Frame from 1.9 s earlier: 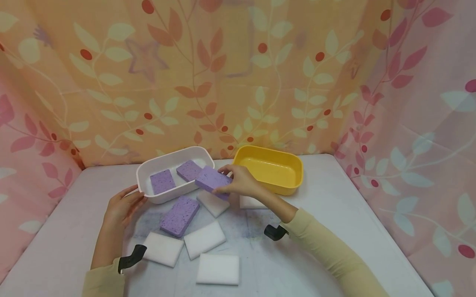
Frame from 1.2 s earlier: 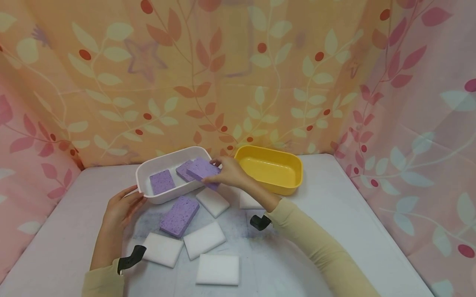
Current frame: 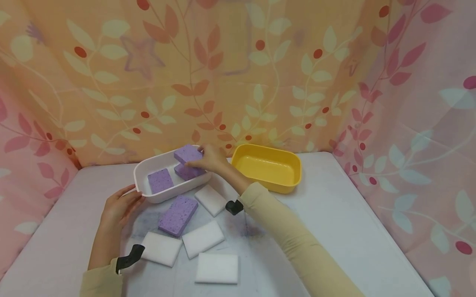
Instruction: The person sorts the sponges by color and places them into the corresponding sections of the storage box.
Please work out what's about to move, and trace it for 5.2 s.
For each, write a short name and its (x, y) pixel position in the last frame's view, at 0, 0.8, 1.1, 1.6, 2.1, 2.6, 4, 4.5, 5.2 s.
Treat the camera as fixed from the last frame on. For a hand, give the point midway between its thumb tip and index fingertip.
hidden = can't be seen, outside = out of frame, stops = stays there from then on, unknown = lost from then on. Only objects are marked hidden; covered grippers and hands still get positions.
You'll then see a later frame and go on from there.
right hand: (190, 158) (188, 160) (187, 162) (187, 159) (189, 161) (187, 167) (177, 194) (175, 207) (179, 209)

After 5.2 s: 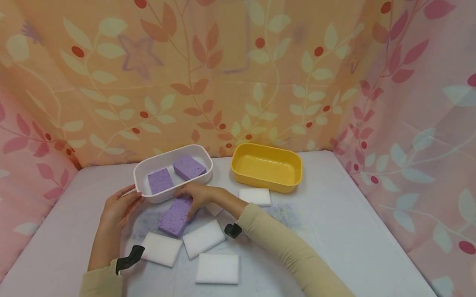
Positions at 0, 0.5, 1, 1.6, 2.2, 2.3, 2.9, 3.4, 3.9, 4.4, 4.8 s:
purple sponge: (177, 214) (176, 216) (177, 217) (180, 212) (180, 208) (180, 207) (178, 202) (174, 194) (169, 182) (165, 175) (163, 170)
right hand: (179, 209) (181, 211) (183, 211) (185, 206) (187, 203) (187, 202) (185, 198) (181, 193) (175, 184) (171, 178) (168, 175)

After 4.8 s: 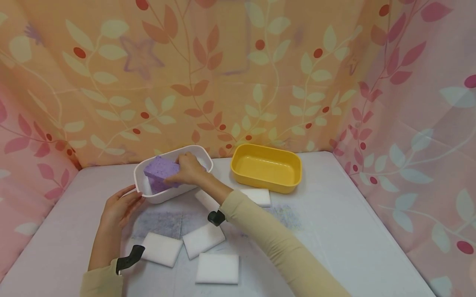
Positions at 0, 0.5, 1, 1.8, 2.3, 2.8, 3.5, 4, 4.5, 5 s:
purple sponge: (163, 170) (158, 170) (152, 172) (155, 177) stops
right hand: (168, 175) (162, 175) (154, 175) (156, 178) (162, 175) (166, 176) (179, 176) (191, 176) (198, 180) (211, 180)

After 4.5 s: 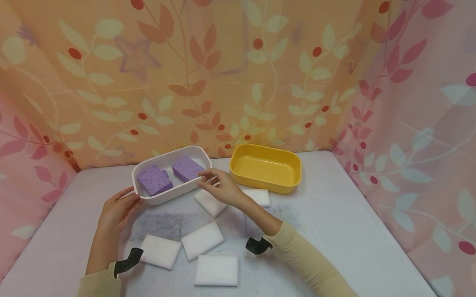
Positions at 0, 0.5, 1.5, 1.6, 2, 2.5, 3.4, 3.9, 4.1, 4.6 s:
left hand: (137, 191) (136, 191) (135, 191) (135, 191) (136, 191) (135, 192) (132, 182) (142, 179) (144, 181) unknown
right hand: (197, 181) (209, 181) (238, 178) (242, 177) (256, 173) (276, 164) (303, 161) (305, 166) (303, 167) unknown

